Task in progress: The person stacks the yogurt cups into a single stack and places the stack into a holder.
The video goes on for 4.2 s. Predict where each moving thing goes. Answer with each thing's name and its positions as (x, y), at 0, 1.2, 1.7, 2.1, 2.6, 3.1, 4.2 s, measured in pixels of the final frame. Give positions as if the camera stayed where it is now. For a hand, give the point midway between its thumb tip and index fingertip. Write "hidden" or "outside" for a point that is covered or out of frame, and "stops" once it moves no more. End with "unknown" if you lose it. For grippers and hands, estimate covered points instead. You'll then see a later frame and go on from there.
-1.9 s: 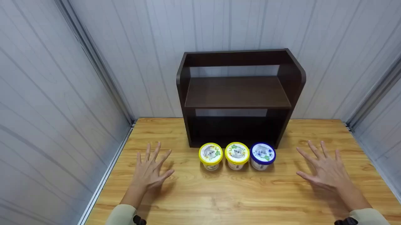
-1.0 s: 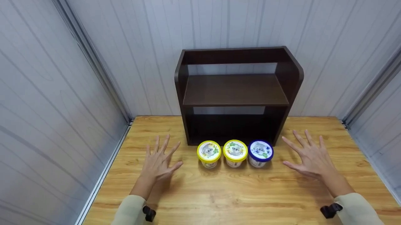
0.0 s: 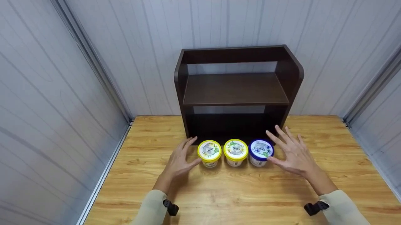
yogurt cup with blue-rimmed lid: (261, 153) (261, 153) (261, 153) (261, 153) (261, 152) (261, 151) (259, 138)
right hand: (265, 144) (264, 144) (261, 147) (259, 150) (259, 150) (259, 148) (258, 136)

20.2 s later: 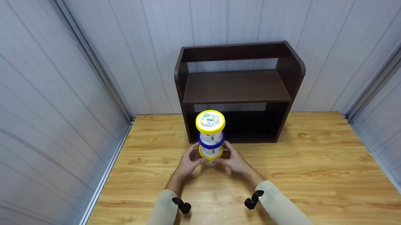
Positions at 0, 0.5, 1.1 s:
left hand: (202, 148) (202, 148) (189, 136)

